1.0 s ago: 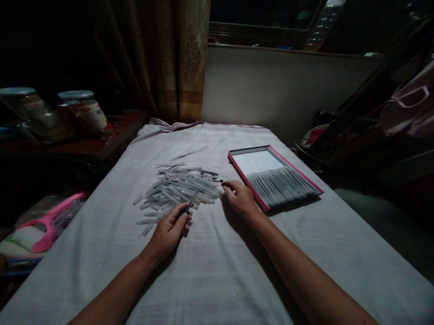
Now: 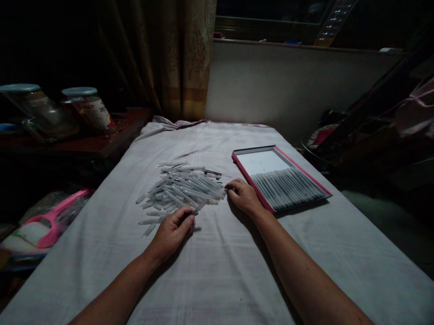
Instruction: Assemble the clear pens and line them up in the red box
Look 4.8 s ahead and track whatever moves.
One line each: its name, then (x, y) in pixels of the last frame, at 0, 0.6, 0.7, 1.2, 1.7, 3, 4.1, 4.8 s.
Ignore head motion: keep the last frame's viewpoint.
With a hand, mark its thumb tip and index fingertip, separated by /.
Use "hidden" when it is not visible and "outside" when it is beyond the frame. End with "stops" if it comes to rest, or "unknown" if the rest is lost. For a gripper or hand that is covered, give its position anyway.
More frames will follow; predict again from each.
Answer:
clear pen: (197, 209) (198, 209) (198, 209) (203, 212) (207, 218) stops
small black pen end plug: (218, 179) (217, 177) (215, 177) (219, 192) (218, 210) (219, 213) hidden hidden
left hand: (197, 217)/(195, 216) (196, 217)/(196, 215) (196, 217)/(196, 215) (198, 221)/(201, 217) (200, 225)/(206, 220) stops
right hand: (230, 189)/(224, 187) (218, 179)/(214, 179) (217, 180)/(213, 179) (221, 195)/(217, 194) (219, 215)/(214, 211) (223, 215)/(222, 221) (224, 217)/(219, 215) (223, 217)/(220, 219)

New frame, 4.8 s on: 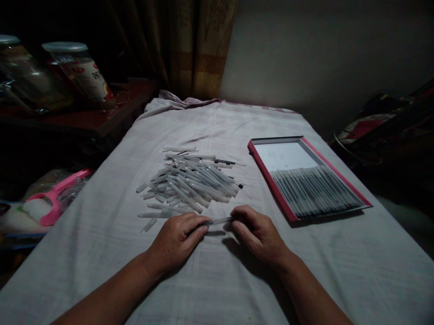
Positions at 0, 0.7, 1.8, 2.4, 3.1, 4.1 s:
clear pen: (217, 221) (218, 225) (226, 209) (215, 216) (211, 220) (277, 182)
clear pen cap: hidden hidden (169, 203) (191, 212) (193, 215) (263, 166)
left hand: (206, 228)/(213, 224) (208, 230)/(214, 226) (177, 209)/(177, 196) (191, 210)/(187, 207) (197, 217)/(194, 212) (201, 213)/(192, 197)
right hand: (234, 221)/(231, 222) (227, 227)/(223, 222) (238, 218)/(231, 209) (232, 221)/(226, 217) (226, 227)/(217, 224) (295, 194)/(285, 188)

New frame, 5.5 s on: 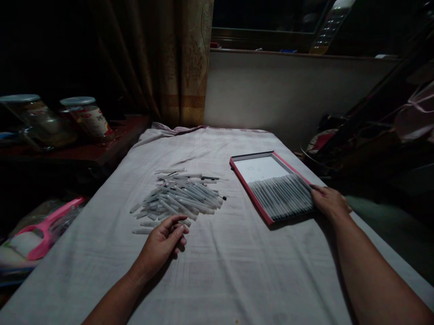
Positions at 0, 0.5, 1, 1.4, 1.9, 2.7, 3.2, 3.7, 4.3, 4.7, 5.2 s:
clear pen: hidden hidden hidden hidden hidden (183, 224) (154, 202) (168, 205) (181, 213) (180, 213) (185, 212)
bunch of clear pen parts: (202, 193) (202, 193) (202, 193) (202, 193) (202, 193) (202, 193) (199, 192) (206, 187) (213, 182) stops
left hand: (187, 226)/(185, 218) (174, 217)/(174, 225) (139, 205)/(140, 197) (143, 209)/(146, 201) (142, 206)/(146, 201) (175, 227)/(178, 217) (153, 209)/(156, 205) (161, 216)/(165, 212) (170, 222)/(177, 211) (168, 220)/(174, 212) (166, 219)/(173, 211)
right hand: (312, 188)/(308, 186) (287, 179)/(282, 173) (216, 184)/(212, 180) (216, 184)/(214, 183) (184, 225)/(189, 227) (197, 224)/(190, 223) (170, 202)/(175, 188) (206, 193)/(203, 188) (209, 195)/(201, 191) (203, 194)/(199, 194) (210, 209)/(204, 209)

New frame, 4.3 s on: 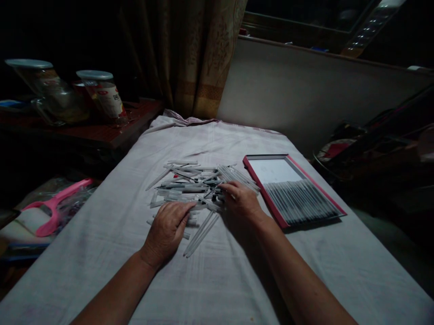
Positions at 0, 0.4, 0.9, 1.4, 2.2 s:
right hand: (224, 191)/(216, 186) (220, 190)/(216, 189) (229, 206)/(222, 205) (214, 206)/(205, 200) (210, 197)/(208, 197)

